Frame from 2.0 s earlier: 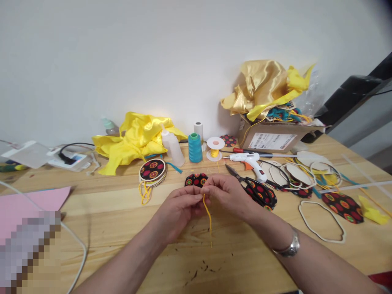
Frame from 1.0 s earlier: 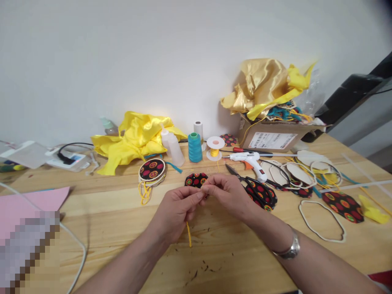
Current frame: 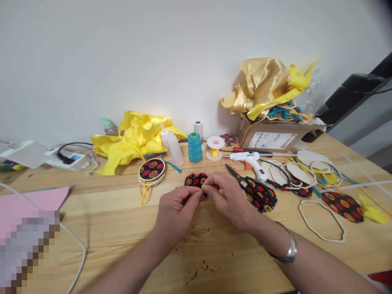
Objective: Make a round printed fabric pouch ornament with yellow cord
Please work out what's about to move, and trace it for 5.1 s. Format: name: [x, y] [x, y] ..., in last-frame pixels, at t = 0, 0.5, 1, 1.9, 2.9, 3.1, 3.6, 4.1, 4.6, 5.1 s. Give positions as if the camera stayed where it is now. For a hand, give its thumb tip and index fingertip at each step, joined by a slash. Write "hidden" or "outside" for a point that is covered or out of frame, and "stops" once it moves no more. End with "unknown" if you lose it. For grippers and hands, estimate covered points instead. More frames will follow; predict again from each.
short yellow cord: [182, 227] [178, 224] [180, 223] [178, 226] [179, 225] [180, 226] [180, 226] [177, 226] [178, 231] [175, 221]
black scissors: [246, 185] [246, 185] [246, 185] [246, 184] [218, 214] [219, 212] [219, 211] [255, 216] [233, 213] [237, 216]
left hand: [203, 193]/[207, 195] [191, 181]/[190, 183] [189, 186]/[189, 187] [189, 189]/[191, 191] [192, 192]/[197, 194] [193, 193]/[198, 193] [194, 193]/[198, 193] [190, 189]/[192, 194] [190, 191]/[192, 194] [180, 183]/[183, 187]
right hand: [206, 186]/[206, 193] [232, 161]/[231, 171] [314, 218]/[308, 214] [263, 196]/[255, 184] [207, 226]/[218, 220] [208, 219]/[221, 220] [208, 220]/[222, 221] [253, 218]/[258, 220] [241, 216]/[238, 209] [267, 204]/[260, 206]

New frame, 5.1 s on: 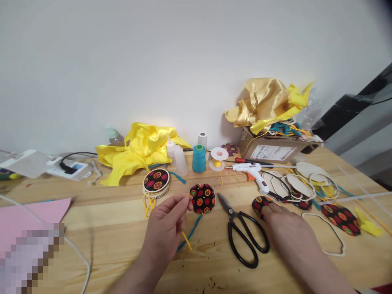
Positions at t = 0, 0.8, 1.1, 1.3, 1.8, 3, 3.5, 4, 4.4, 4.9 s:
short yellow cord: [185, 238] [186, 235] [187, 237] [183, 232] [180, 229] [180, 232] [181, 232] [183, 231] [181, 231] [181, 238]
black scissors: [241, 229] [253, 225] [266, 226] [276, 226] stops
round printed fabric pouch: [202, 198] [202, 198] [202, 198] [202, 198] [199, 198] [211, 229] [211, 229] [211, 227] [207, 226] [206, 219]
printed fabric disc: [263, 206] [285, 213] stops
teal ribbon strip: [193, 229] [193, 229] [193, 229] [193, 229] [193, 229] [193, 229] [193, 229] [193, 229] [193, 255] [226, 234]
left hand: [189, 198]/[191, 202] [191, 198]/[193, 200] [192, 198]/[194, 200] [186, 195]/[188, 197] [180, 192]/[181, 193] [181, 193]/[183, 194] [182, 193]/[183, 193] [182, 193]/[184, 193] [182, 192]/[183, 192] [191, 196]/[192, 200]
right hand: [270, 216]/[264, 219] [261, 226]/[253, 218] [259, 212]/[252, 207] [226, 198]/[223, 202] [198, 211]/[198, 183] [201, 200]/[201, 204] [261, 163]/[255, 153] [208, 243]/[222, 205] [204, 243]/[208, 206] [221, 225]/[219, 202]

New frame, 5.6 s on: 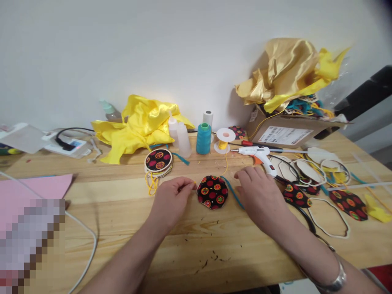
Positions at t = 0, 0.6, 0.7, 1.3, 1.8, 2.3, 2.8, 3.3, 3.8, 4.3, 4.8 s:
short yellow cord: [182, 224] [181, 232] [181, 232] [182, 226] [183, 233] [182, 233] [182, 233] [176, 223] [177, 224] [177, 225] hidden
teal ribbon strip: [233, 190] [233, 190] [233, 190] [233, 190] [233, 190] [233, 190] [233, 190] [231, 188] [225, 163] stops
left hand: [194, 183]/[198, 188] [203, 189]/[208, 196] [203, 189]/[208, 196] [200, 185]/[204, 188] [205, 190]/[211, 196] [204, 191]/[210, 196] [204, 192]/[210, 196] [193, 182]/[196, 185] [194, 183]/[197, 187] [195, 183]/[198, 188] [199, 184]/[204, 187]
right hand: [236, 186]/[235, 181] [217, 190]/[213, 191] [217, 190]/[212, 190] [230, 233]/[225, 245] [217, 199]/[214, 204] [220, 202]/[214, 204] [236, 243]/[232, 252] [239, 198]/[235, 195] [237, 163]/[234, 155] [224, 201]/[225, 179] [220, 201]/[218, 202]

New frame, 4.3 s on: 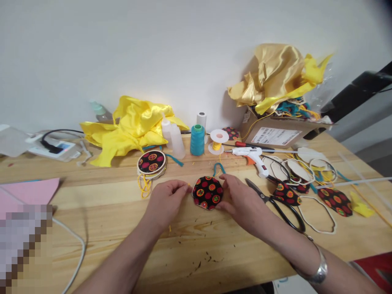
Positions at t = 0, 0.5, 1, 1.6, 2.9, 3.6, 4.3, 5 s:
left hand: [189, 185]/[192, 189] [193, 186]/[198, 189] [201, 194]/[208, 199] stops
right hand: [218, 201]/[219, 180] [214, 202]/[212, 203] [214, 202]/[214, 204] [219, 205]/[213, 207] [215, 195]/[214, 202] [241, 201]/[238, 205] [259, 160]/[264, 164] [257, 162]/[259, 164]

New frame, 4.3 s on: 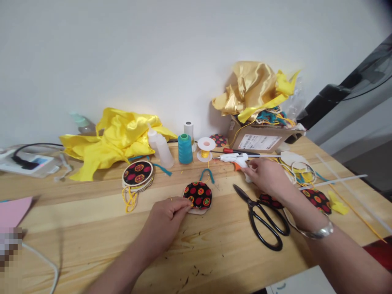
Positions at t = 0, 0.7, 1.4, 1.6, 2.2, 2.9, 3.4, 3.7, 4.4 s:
white hot glue gun: [239, 161] [239, 160] [284, 150] [305, 141] [245, 214] [236, 227] [229, 229] stops
right hand: [244, 167]/[250, 170] [243, 169]/[246, 170] [281, 161]/[274, 154] [294, 159]/[285, 147] [252, 228]/[248, 214] [227, 241]/[234, 240] [219, 237]/[235, 236] stops

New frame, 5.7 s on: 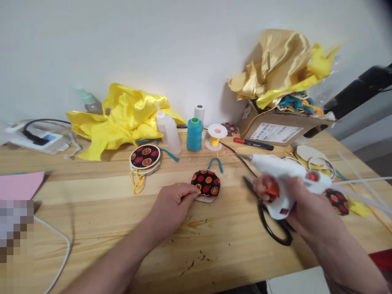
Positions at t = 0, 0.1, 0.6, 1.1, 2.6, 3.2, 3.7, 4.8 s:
white hot glue gun: [287, 175] [285, 159] [270, 158] stops
left hand: [198, 193]/[204, 195] [198, 193]/[204, 195] [197, 192]/[204, 195] [197, 193]/[206, 197] [199, 201]/[201, 204] [199, 203]/[201, 203] [198, 205]/[201, 203] [198, 206]/[203, 199]
right hand: [283, 179]/[269, 186] [288, 156]/[275, 164] [271, 156]/[268, 157] [239, 188]/[232, 191] [211, 192]/[210, 197] stops

